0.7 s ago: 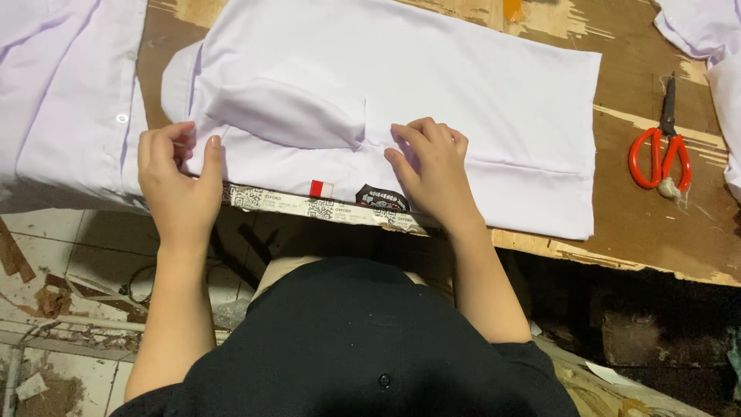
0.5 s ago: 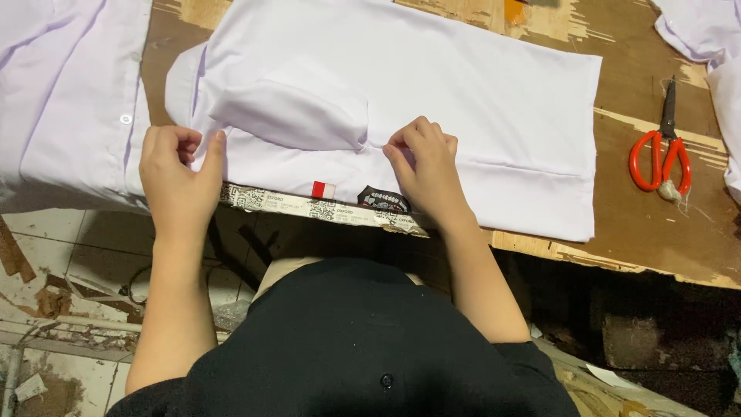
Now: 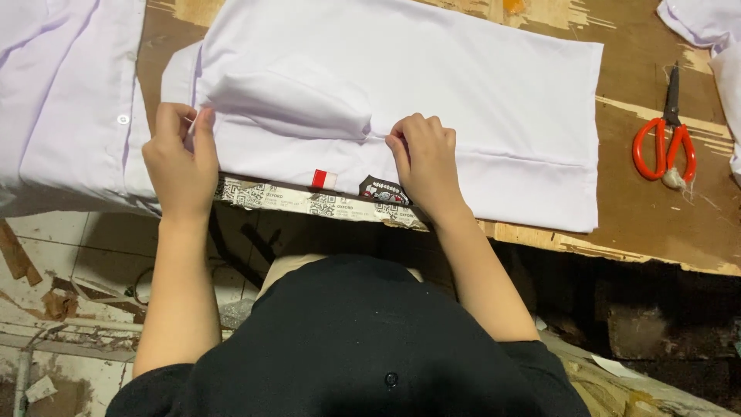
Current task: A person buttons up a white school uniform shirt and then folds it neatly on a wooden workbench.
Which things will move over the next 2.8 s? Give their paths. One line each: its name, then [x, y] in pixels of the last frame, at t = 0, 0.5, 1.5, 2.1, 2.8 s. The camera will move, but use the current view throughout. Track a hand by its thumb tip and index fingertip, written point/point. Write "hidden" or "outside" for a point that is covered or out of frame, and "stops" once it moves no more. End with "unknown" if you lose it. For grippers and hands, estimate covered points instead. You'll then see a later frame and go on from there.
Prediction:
left hand: [202, 110]/[197, 125] [203, 123]/[187, 115] [290, 171]/[265, 131] [264, 170]/[241, 129] [267, 171]/[240, 124]
right hand: [387, 136]/[394, 142] [391, 140]/[394, 134] [557, 201]/[578, 184] [395, 94]/[396, 73] [310, 0]/[339, 6]

